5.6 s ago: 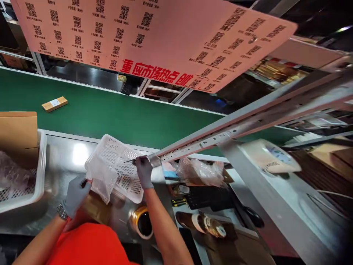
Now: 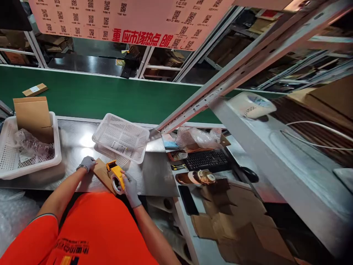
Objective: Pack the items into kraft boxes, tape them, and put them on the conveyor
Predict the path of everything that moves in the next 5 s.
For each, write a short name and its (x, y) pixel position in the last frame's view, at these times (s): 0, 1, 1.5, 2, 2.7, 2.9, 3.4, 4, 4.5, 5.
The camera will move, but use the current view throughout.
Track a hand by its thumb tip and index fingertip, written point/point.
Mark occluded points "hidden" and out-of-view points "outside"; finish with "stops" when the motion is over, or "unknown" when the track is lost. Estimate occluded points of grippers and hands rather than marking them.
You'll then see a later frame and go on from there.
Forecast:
small kraft box: (105, 175) (106, 176) (101, 173) (104, 176) (109, 177) (108, 177) (128, 181) (95, 168) (94, 170) (99, 172)
yellow tape dispenser: (117, 177) (111, 177) (108, 176) hidden hidden hidden (148, 197) (118, 178) (117, 181) (116, 183)
left hand: (97, 163)/(96, 164) (106, 169)/(104, 173) (93, 159)/(93, 161) (97, 161)/(95, 165) (97, 163)/(94, 160) (109, 189)/(115, 174) (126, 197)/(136, 167) (84, 170)/(92, 157) (96, 182)/(100, 163) (97, 180)/(99, 163)
right hand: (122, 175)/(118, 172) (115, 182)/(113, 179) (109, 186)/(109, 177) unknown

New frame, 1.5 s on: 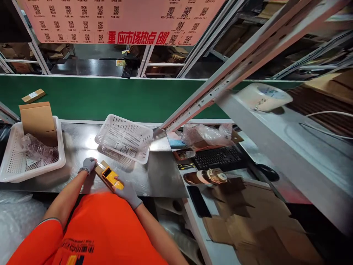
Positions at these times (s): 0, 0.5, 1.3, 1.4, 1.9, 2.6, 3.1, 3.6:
small kraft box: (105, 175) (108, 178) (112, 179) (112, 178) (131, 182) (98, 170) (98, 172) (103, 174)
yellow tape dispenser: (112, 178) hidden hidden hidden (152, 199) (121, 180) (121, 182) (120, 185)
left hand: (96, 161)/(97, 163) (100, 163)/(99, 167) (100, 165)/(97, 162) (113, 191)/(119, 175) (130, 199)/(140, 168) (87, 173)/(94, 160) (100, 184)/(103, 165) (101, 183)/(102, 165)

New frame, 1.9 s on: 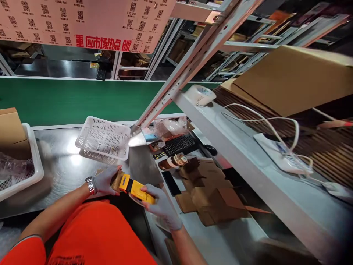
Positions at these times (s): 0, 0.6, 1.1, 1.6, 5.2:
small kraft box: (116, 180) (83, 175) (83, 177) (88, 178) (110, 194)
yellow tape dispenser: (136, 191) (107, 180) (107, 182) (107, 185) (150, 179)
white shipping label: (104, 148) (104, 148) (104, 148) (104, 148) (150, 203)
left hand: (117, 196)/(122, 165) (72, 180)/(78, 165) (87, 189)/(88, 169) (87, 187)/(87, 169) (164, 227)/(154, 216)
right hand: (142, 201)/(140, 192) (112, 186)/(107, 178) unknown

